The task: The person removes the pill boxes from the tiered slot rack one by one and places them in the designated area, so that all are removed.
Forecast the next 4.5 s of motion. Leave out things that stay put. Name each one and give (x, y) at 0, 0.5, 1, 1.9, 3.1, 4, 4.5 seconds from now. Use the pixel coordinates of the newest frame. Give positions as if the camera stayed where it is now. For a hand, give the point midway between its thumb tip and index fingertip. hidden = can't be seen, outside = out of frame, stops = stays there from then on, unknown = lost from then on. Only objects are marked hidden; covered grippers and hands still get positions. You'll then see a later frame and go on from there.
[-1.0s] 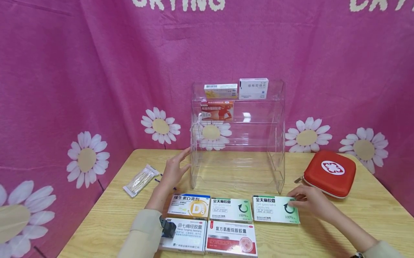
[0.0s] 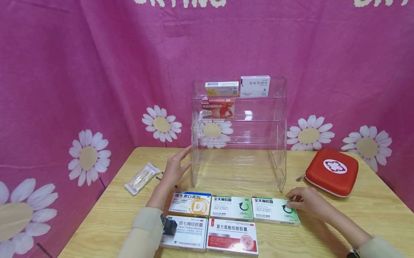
red pill box: (219, 109) (219, 109) (219, 109) (217, 110) (225, 99) (263, 123) (289, 151)
right hand: (284, 199) (274, 168) (255, 130) (230, 106) (242, 100) (282, 121) (307, 148)

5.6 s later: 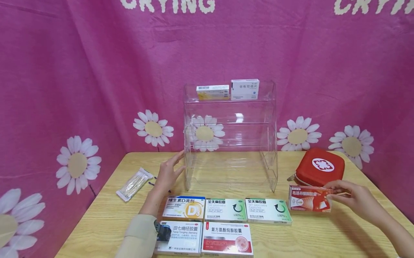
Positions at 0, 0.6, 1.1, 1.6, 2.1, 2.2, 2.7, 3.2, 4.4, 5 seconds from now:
red pill box: (309, 199) (311, 207) (311, 212) stops
right hand: (323, 191) (322, 195) (318, 200) (318, 200) (305, 173) (301, 163) (276, 121) (261, 91) (253, 87) (256, 81)

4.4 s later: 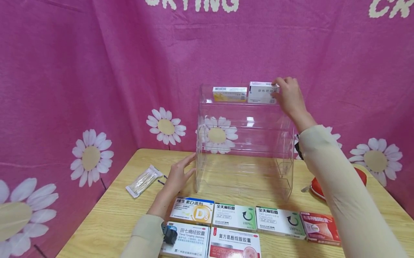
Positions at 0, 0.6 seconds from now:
small white pill box: (263, 92) (265, 84)

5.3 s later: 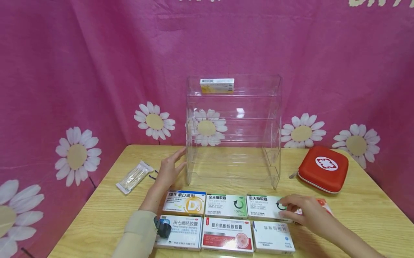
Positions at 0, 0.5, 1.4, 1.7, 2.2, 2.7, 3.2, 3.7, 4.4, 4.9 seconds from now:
yellow and white pill box: (217, 86) (217, 86) (217, 86) (217, 87) (220, 83) (234, 83) (253, 101) (278, 134) (306, 183) (314, 212)
right hand: (277, 206) (261, 140) (232, 86) (230, 88) (234, 83) (250, 83) (272, 100) (299, 134) (326, 184) (331, 207)

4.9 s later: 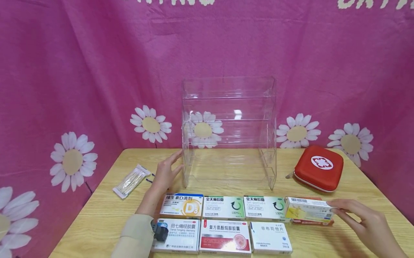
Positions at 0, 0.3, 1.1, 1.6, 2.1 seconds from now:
yellow and white pill box: (310, 210) (313, 224) (315, 239) stops
right hand: (326, 205) (330, 216) (325, 226) stops

